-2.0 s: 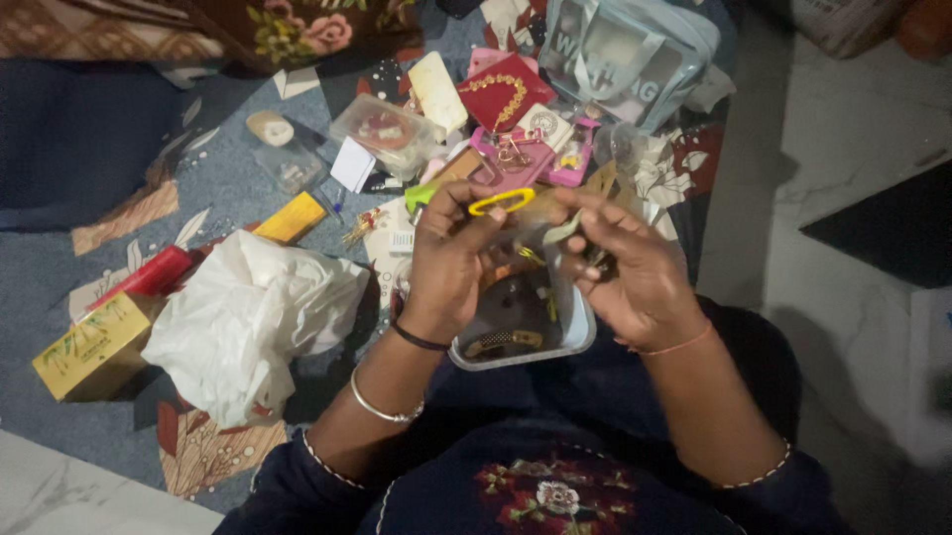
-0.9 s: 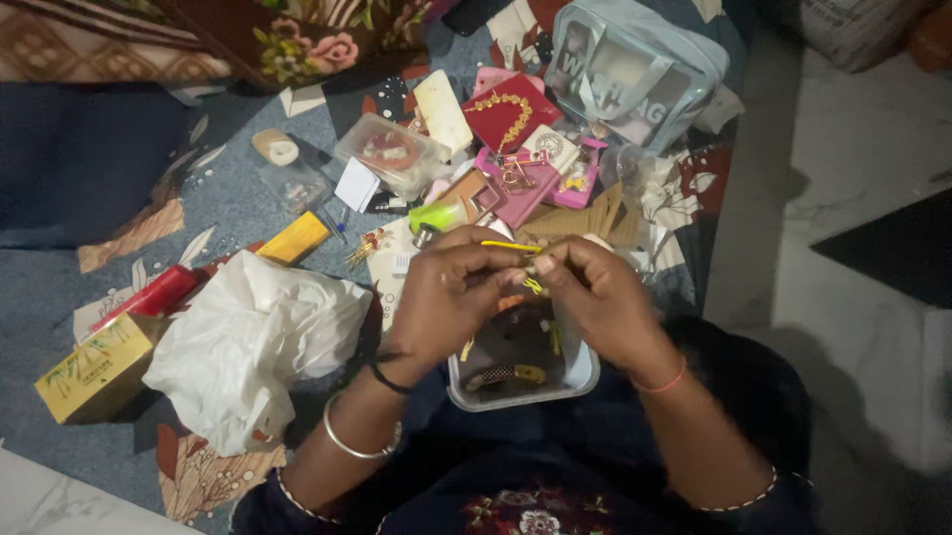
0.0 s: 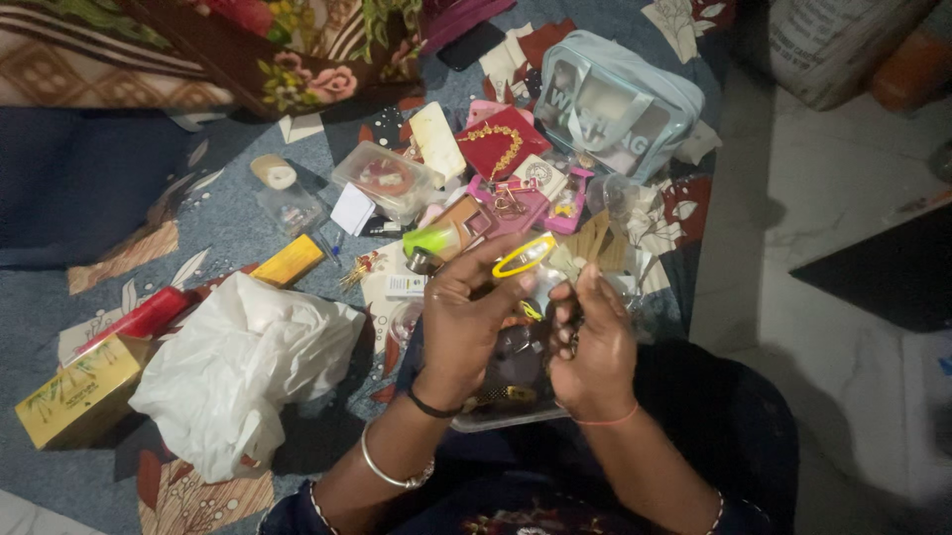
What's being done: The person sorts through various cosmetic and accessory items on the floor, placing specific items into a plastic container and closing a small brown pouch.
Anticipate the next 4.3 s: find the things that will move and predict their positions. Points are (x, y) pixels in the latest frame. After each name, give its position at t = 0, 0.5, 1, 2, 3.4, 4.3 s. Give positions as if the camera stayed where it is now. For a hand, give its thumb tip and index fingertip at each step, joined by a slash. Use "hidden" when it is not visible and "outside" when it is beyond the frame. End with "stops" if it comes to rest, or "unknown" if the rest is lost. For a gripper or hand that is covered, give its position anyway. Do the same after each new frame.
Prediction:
bunch of hair clips on a yellow snap clip: (525, 257) (521, 269) (500, 261) (493, 268) (472, 226) (517, 258)
left hand: (531, 280)/(523, 242) (532, 285)/(524, 249) (499, 266)/(500, 267) (509, 277)/(491, 270) (458, 247)/(462, 218) (499, 273)/(511, 268)
right hand: (595, 268)/(568, 295) (592, 264)/(567, 288) (584, 273)/(558, 249) (547, 291)/(536, 301) (530, 346)/(505, 327) (529, 335)/(521, 320)

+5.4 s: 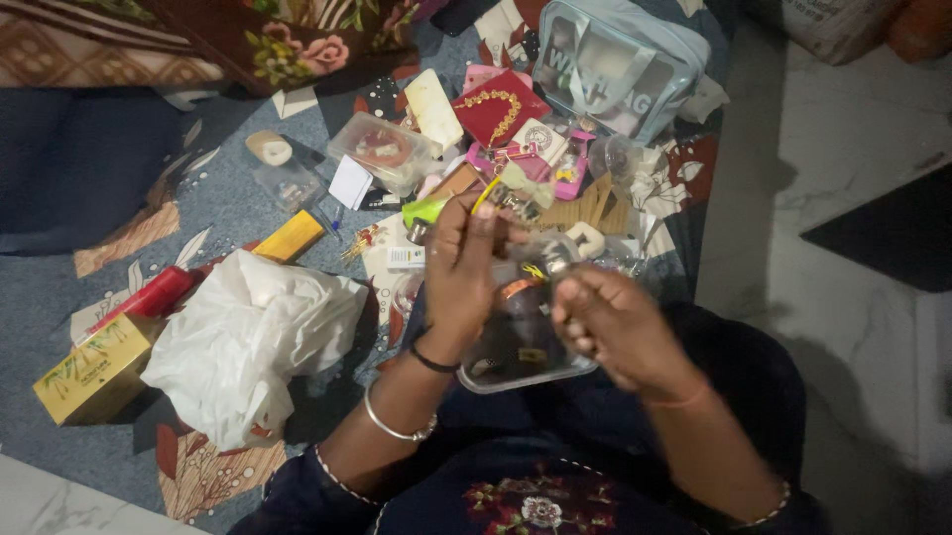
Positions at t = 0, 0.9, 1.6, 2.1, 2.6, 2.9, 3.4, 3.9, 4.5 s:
bunch of hair clips on a yellow snap clip: (509, 192) (540, 224) (546, 237) (553, 237) (524, 225) (509, 224) (511, 230) (509, 216) (522, 223)
left hand: (486, 204)/(503, 199) (505, 223)/(525, 205) (513, 226)/(539, 212) (521, 230)/(543, 206) (531, 243)/(534, 215) (512, 240)/(513, 233) (509, 248)/(517, 243) (499, 229)/(491, 237) (511, 238)/(514, 240)
right hand: (566, 282)/(565, 318) (560, 268)/(551, 302) (554, 268)/(547, 274) (558, 257)/(554, 274) (536, 221)/(540, 205) (544, 290)/(548, 280) (544, 305)/(539, 296) (564, 277)/(556, 276) (555, 298)/(553, 280)

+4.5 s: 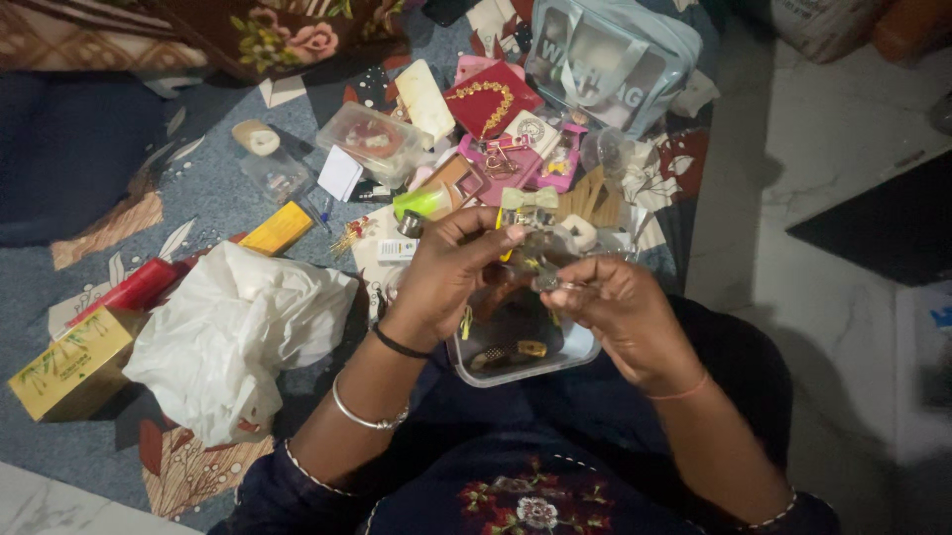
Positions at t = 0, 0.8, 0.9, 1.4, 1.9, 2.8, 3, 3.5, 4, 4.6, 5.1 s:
bunch of hair clips on a yellow snap clip: (525, 215) (544, 233) (546, 230) (538, 228) (458, 187) (496, 207) (516, 214) (522, 230) (541, 257) (538, 283) (537, 289)
small yellow wavy hair clip: (536, 267) (536, 267) (536, 267) (536, 267) (536, 267) (570, 255) (619, 230) (599, 228) (596, 229) (576, 248) (579, 256)
left hand: (514, 231)/(517, 233) (537, 238)/(534, 244) (541, 233)/(544, 235) (529, 230)/(527, 240) (449, 192)/(450, 176) (497, 229)/(499, 190) (515, 233)/(509, 176) (509, 238)/(515, 216) (538, 262)/(518, 233) (535, 275)/(529, 250) (537, 282)/(528, 253)
right hand: (558, 292)/(555, 275) (557, 267)/(572, 261) (554, 271)/(573, 253) (551, 262)/(563, 235) (585, 240)/(584, 229) (590, 270)/(580, 251) (626, 236)/(617, 222) (623, 238)/(623, 223) (627, 242)/(619, 214) (612, 248)/(615, 241) (611, 255)/(619, 250)

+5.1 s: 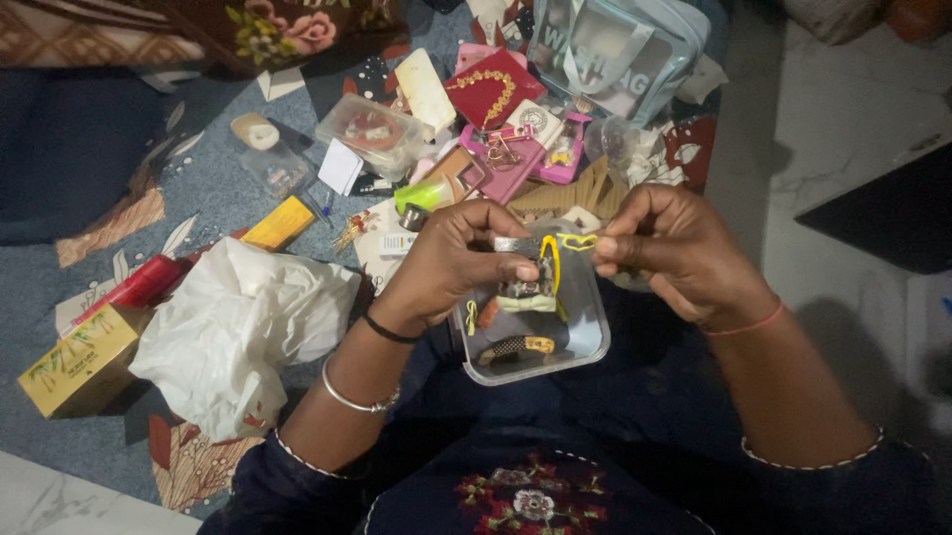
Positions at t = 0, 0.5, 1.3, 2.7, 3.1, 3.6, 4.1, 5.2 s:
bunch of hair clips on a yellow snap clip: (533, 276) (547, 282) (520, 261) (510, 272) (522, 284) (524, 306) (527, 307) (525, 287)
small yellow wavy hair clip: (576, 242) (558, 253) (521, 228) (533, 253) (543, 274) (553, 305) (556, 313) (551, 281)
small yellow wavy hair clip: hidden hidden hidden (533, 229) (561, 235) (556, 282) (553, 290) (561, 255)
left hand: (533, 269)/(523, 240) (550, 273)/(525, 221) (518, 253)/(490, 210) (519, 231)/(525, 228) (531, 274)/(501, 232) (539, 307)/(521, 255) (546, 312)/(530, 247) (550, 244)/(507, 223)
right hand: (609, 240)/(617, 235) (585, 250)/(595, 239) (539, 309)/(528, 282) (556, 245)/(549, 240) (584, 237)/(586, 246) (577, 274)/(583, 290) (570, 284)/(575, 298) (559, 259)/(555, 271)

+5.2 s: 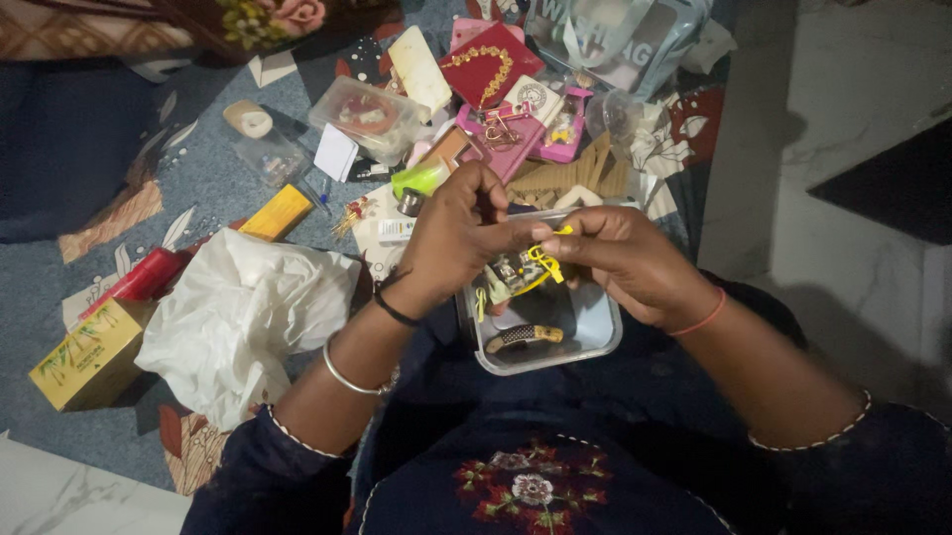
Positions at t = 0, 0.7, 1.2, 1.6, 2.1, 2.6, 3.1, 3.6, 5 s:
bunch of hair clips on a yellow snap clip: (521, 270) (541, 234) (494, 200) (483, 198) (494, 200) (487, 195) (487, 202) stops
small yellow wavy hair clip: (546, 263) (561, 222) (510, 192) (497, 189) (509, 186) (491, 174) (495, 179) (495, 177) (495, 186)
small yellow wavy hair clip: (556, 236) (556, 204) (501, 170) (486, 167) (496, 164) (475, 161) (477, 166) stops
small pale yellow wavy hair clip: (480, 303) hidden hidden hidden (555, 220) (528, 233) (527, 232) (526, 231) (504, 240)
left hand: (544, 225)/(500, 205) (534, 241)/(527, 226) (487, 213)/(481, 191) (471, 210)/(469, 190) (481, 209)/(480, 193) (480, 204)/(469, 174) (475, 206)/(464, 174) (477, 207)/(460, 167) (489, 227)/(474, 185)
right hand: (554, 241)/(552, 254) (577, 188)/(568, 208) (507, 336)/(513, 319) (516, 289)/(513, 280) (577, 224)/(566, 207) (552, 231)/(542, 220) (553, 228)/(549, 222) (554, 227)/(554, 225) (539, 309)/(545, 305)

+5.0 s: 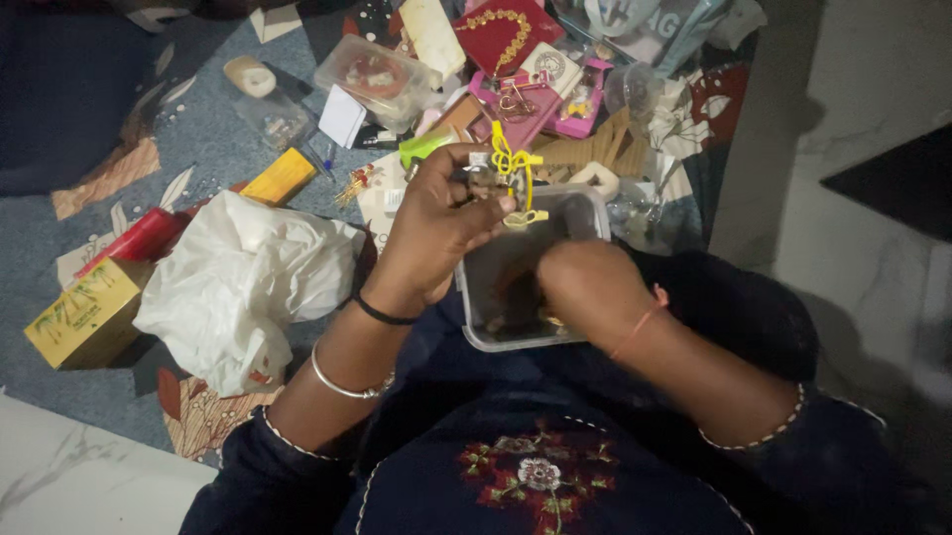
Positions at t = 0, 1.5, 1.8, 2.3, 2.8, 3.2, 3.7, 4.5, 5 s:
bunch of hair clips on a yellow snap clip: (510, 181) (513, 200) (538, 243) (539, 249) (543, 248) (538, 240) (537, 236) (518, 228) (530, 240)
small yellow wavy hair clip: (519, 160) (540, 188) (567, 252) (573, 268) (573, 270) (566, 261) (556, 258) (540, 255) hidden
small yellow wavy hair clip: (500, 144) (528, 167) (577, 232) (550, 279) (549, 281) (541, 272) (533, 266) (522, 258) hidden
small pale yellow wavy hair clip: (525, 218) (528, 248) (513, 282) hidden hidden hidden hidden hidden hidden
dark metal hair clip: hidden (580, 138) (585, 163) (573, 219) (558, 226) (541, 223) (539, 231) (528, 207) hidden
left hand: (510, 204)/(496, 158) (522, 242)/(523, 163) (529, 261)/(546, 227) (528, 264)/(528, 247) (534, 263)/(504, 245) (533, 251)/(499, 232) (534, 257)/(494, 246) (522, 228)/(518, 223) (527, 279)/(516, 219)
right hand: (553, 291)/(559, 288) (612, 145)/(610, 132) (613, 152)/(605, 142) (597, 190)/(596, 173) (564, 205)/(568, 181) (551, 219)/(550, 192) (549, 227)/(552, 192) (564, 255)/(566, 250) (544, 264)/(527, 225)

